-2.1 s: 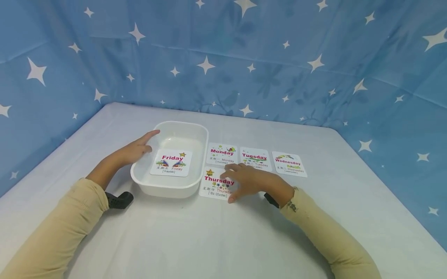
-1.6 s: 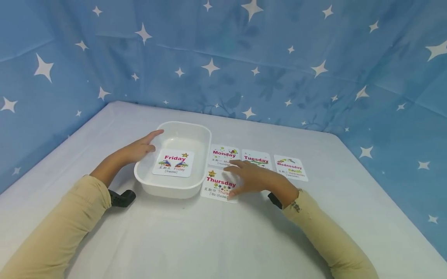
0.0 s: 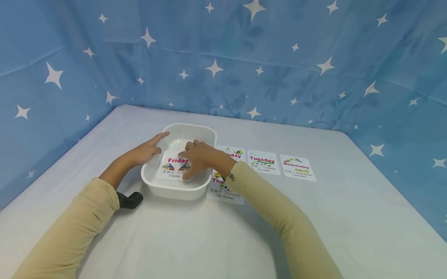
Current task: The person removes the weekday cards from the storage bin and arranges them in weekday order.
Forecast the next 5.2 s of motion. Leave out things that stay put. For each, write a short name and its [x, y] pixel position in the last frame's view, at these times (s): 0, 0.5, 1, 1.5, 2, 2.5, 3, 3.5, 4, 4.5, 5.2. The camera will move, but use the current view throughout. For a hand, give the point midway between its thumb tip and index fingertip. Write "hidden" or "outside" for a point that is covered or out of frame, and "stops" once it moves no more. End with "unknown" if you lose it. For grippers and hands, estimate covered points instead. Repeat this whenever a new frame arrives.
Friday flashcard: [176, 165] [177, 164] [181, 146] [210, 133] [254, 166] [271, 184] [270, 189] stops
right hand: [182, 168] [183, 166] [188, 150] [221, 138] [263, 169] [276, 185] [278, 190] [278, 193] [278, 194] [277, 193] [220, 144]

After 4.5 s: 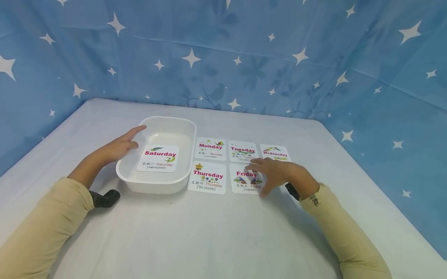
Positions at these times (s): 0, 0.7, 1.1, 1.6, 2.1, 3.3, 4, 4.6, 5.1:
Saturday flashcard: [159, 158] [159, 158] [159, 158] [156, 158] [154, 157] [156, 156] [160, 136] [193, 146] [228, 159]
right hand: [257, 182] [198, 137] [165, 148] [162, 156] [161, 158] [160, 157] [166, 140] [198, 151] [234, 163]

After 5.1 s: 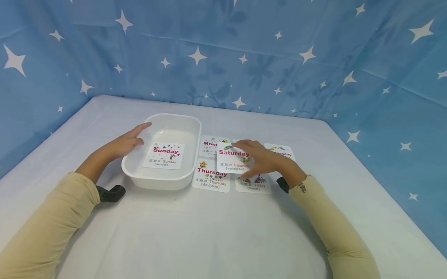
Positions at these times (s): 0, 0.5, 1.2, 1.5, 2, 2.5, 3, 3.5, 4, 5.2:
Saturday flashcard: [233, 157] [266, 168] [290, 176] [291, 178] [290, 179] [290, 180] [290, 181] stops
right hand: [239, 162] [272, 173] [299, 180] [299, 181] [298, 182] [297, 185] [296, 186] [296, 187] [295, 186] [286, 158]

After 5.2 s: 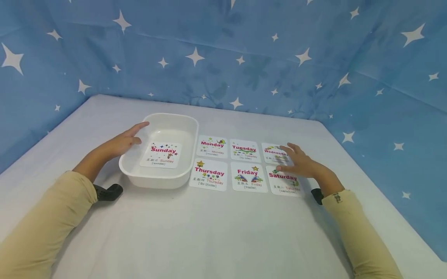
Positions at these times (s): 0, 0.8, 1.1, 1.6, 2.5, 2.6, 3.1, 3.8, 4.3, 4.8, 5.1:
Sunday flashcard: [161, 154] [161, 154] [161, 154] [161, 154] [161, 155] [159, 155] [159, 157] [158, 152] [155, 149] [179, 142] [195, 143]
right hand: [282, 158] [188, 132] [165, 143] [165, 149] [165, 153] [165, 153] [164, 157] [163, 154] [161, 152] [183, 143] [201, 145]

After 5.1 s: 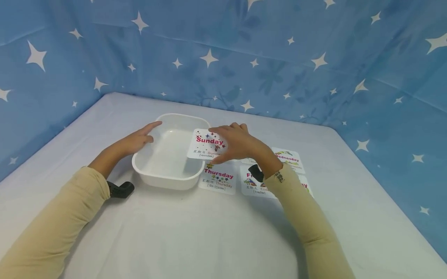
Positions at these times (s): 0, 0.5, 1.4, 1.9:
Sunday flashcard: [207, 145] [226, 156] [258, 205] [257, 216]
right hand: [213, 147] [233, 161] [263, 210] [265, 225]

